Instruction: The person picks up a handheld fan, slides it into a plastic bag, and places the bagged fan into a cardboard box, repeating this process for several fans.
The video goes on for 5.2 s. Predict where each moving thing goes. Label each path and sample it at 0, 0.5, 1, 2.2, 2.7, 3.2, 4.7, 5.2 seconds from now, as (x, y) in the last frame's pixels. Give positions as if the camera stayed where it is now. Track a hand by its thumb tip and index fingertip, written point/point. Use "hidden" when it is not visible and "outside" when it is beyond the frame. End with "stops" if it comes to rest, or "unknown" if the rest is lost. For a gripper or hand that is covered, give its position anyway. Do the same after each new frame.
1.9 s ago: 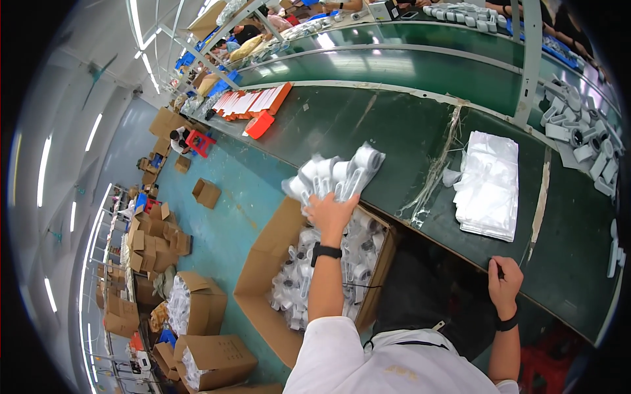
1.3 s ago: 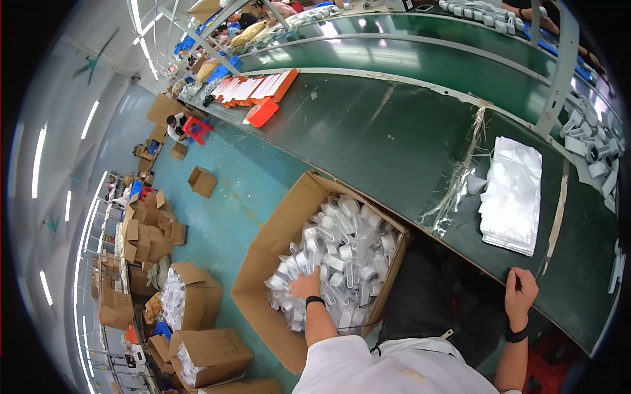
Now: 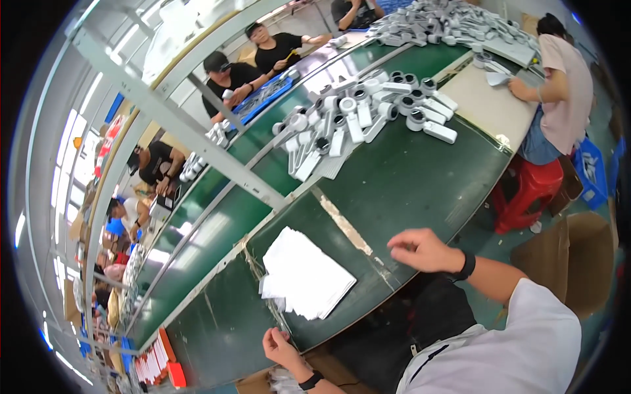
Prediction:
white handheld fan: (432, 127) hidden hidden (383, 235) (374, 239) (373, 240) hidden (370, 241)
left hand: (273, 332)/(272, 330) (283, 311)/(283, 311) (280, 320)/(281, 320) (309, 289)/(306, 288) (299, 303)/(294, 300) (300, 279)/(298, 276) (314, 288)/(303, 281) (313, 288)/(306, 285)

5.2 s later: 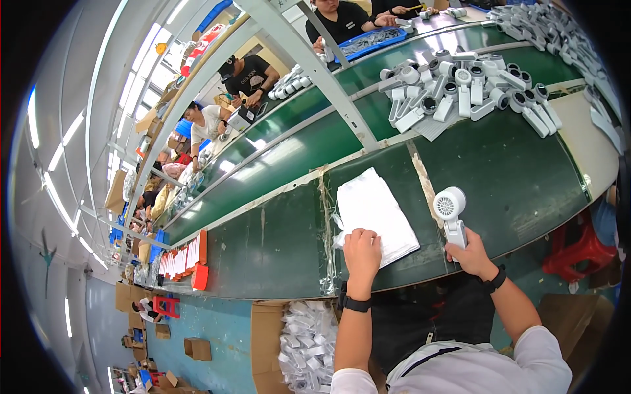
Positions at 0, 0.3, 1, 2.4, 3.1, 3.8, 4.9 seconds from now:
white handheld fan: (452, 216) (451, 216) (431, 224) (429, 293) (417, 243) (408, 240) (286, 258)
clear plastic bag: hidden hidden (401, 258) (414, 261) (407, 227) (408, 248) (285, 256)
left hand: (377, 238)/(372, 233) (383, 244)/(375, 228) (407, 250)/(391, 235) (398, 250)/(398, 249) (418, 264)/(414, 262) (411, 269)/(413, 255) (298, 270)/(282, 271)
right hand: (448, 246)/(447, 236) (448, 246)/(447, 235) (421, 263)/(425, 242) (451, 302)/(435, 250) (425, 265)/(424, 238) (418, 265)/(422, 239) (468, 222)/(466, 213)

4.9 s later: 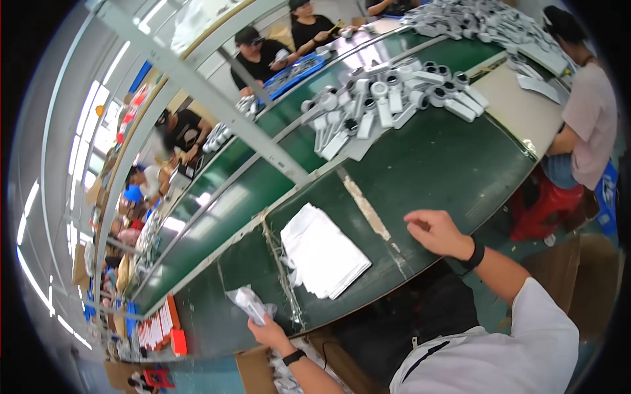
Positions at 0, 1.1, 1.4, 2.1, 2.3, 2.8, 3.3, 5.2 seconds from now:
white handheld fan: (452, 105) (452, 105) (445, 115) (411, 183) (409, 184) (406, 183) (402, 207) (359, 284)
white handheld fan: (461, 98) (461, 98) (452, 104) (422, 167) stops
white handheld fan: (470, 90) (470, 90) (460, 96) (437, 145) stops
left hand: (265, 315)/(251, 319) (299, 303)/(296, 305) (299, 305)/(298, 306) (332, 266)/(324, 262) (332, 263)/(327, 263) (323, 265)/(321, 264) (320, 266)/(317, 261) (330, 279)/(331, 274)
right hand: (411, 227)/(407, 219) (463, 120)/(466, 95) (457, 134)/(458, 109) (435, 204)/(432, 188) (433, 198)/(431, 185) (430, 191)/(427, 180) (416, 228)/(409, 218) (381, 290)/(359, 268)

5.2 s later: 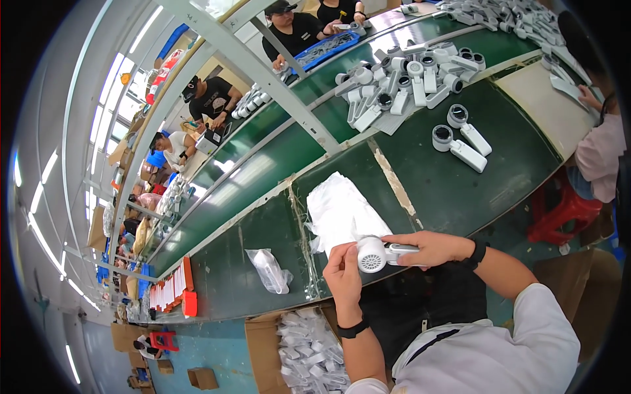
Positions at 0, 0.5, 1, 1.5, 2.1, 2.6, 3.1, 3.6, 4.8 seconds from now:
white handheld fan: (383, 254) (381, 247) (387, 230) (302, 261) (257, 276) stops
clear plastic bag: (363, 239) (367, 230) (389, 237) (313, 263) (255, 277) stops
white handheld fan: (458, 149) (458, 149) (458, 149) (458, 149) (452, 146) (428, 179) (414, 210) (392, 208) (410, 193)
left hand: (353, 247)/(355, 243) (384, 252)/(384, 246) (378, 261)/(366, 247) (320, 278)/(318, 271) (269, 289)/(260, 294) (359, 235)/(351, 232) (352, 232)/(350, 231) (367, 232)/(366, 233) (357, 232)/(353, 226)
right hand: (402, 264)/(383, 240) (389, 255)/(388, 232) (394, 242)/(389, 228) (409, 244)/(408, 238) (466, 169)/(464, 144) (434, 208)/(426, 190) (420, 238)/(415, 221) (386, 244)/(390, 224) (410, 223)/(414, 205)

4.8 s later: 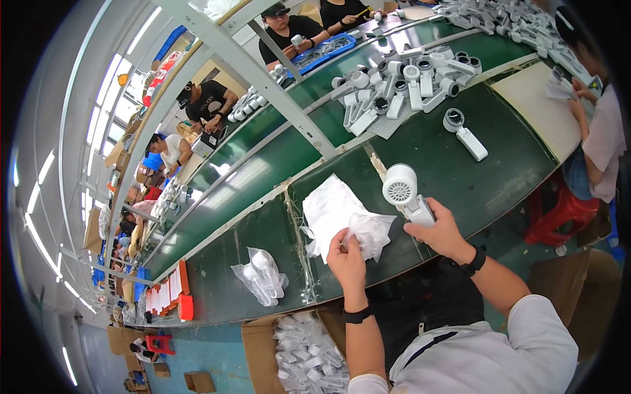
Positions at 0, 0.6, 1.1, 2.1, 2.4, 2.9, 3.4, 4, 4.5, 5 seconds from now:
white handheld fan: (407, 197) (390, 194) (391, 195) (382, 212) (379, 216) (379, 214) (379, 209) (408, 255) (406, 253) (394, 233)
clear plastic bag: (369, 232) (369, 232) (355, 234) (391, 272) (391, 277) (390, 271) (379, 267) (376, 254) (381, 243) (375, 222)
clear plastic bag: hidden hidden hidden hidden hidden hidden hidden hidden (384, 293) (408, 290)
left hand: (354, 236)/(350, 230) (353, 236)/(351, 230) (314, 251)/(314, 246) (379, 258)/(377, 254) (380, 257)/(377, 254) (365, 254)/(368, 254) (365, 261)/(361, 257) (357, 253)/(359, 252) (372, 261)/(371, 253) (403, 259)/(400, 245)
right hand: (407, 227)/(411, 209) (387, 226)/(389, 209) (389, 227)/(391, 209) (389, 250)/(386, 229) (387, 252)/(385, 233) (384, 252)/(386, 228) (390, 244)/(391, 220) (431, 268)/(414, 239) (427, 255)/(408, 238) (407, 243)/(404, 217)

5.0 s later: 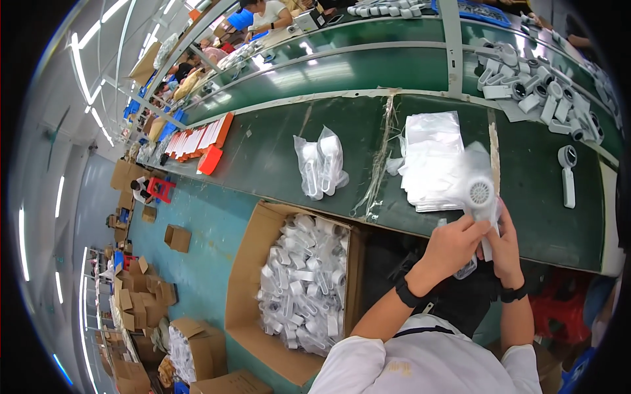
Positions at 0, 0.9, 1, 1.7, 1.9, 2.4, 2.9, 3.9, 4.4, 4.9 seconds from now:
white handheld fan: (482, 205) (455, 193) (451, 193) (399, 196) (391, 191) (346, 157) (358, 151) (371, 152) stops
clear plastic bag: (477, 182) (458, 201) (454, 201) (403, 194) (396, 188) (351, 161) (360, 152) (374, 155) stops
white handheld fan: (568, 175) (568, 175) (568, 175) (568, 175) (568, 175) (568, 175) (568, 175) (533, 198) (495, 186) (501, 200)
clear plastic bag: (463, 266) (457, 277) (458, 277) (423, 261) (419, 255) (367, 223) (372, 223) (445, 207) stops
left hand: (478, 234)/(486, 220) (456, 226)/(458, 214) (453, 225)/(455, 214) (403, 217)/(406, 208) (395, 213)/(399, 205) (358, 174)/(339, 172) (364, 185)/(341, 174) (444, 197)/(438, 176) (441, 213)/(436, 194) (433, 194)/(435, 188)
right hand: (485, 222)/(491, 198) (475, 212)/(469, 199) (476, 211)/(469, 199) (436, 204)/(436, 196) (431, 206)/(432, 199) (446, 224)/(446, 220) (481, 230)/(480, 226) (516, 229)/(510, 201) (471, 217)/(479, 196) (482, 232)/(493, 207)

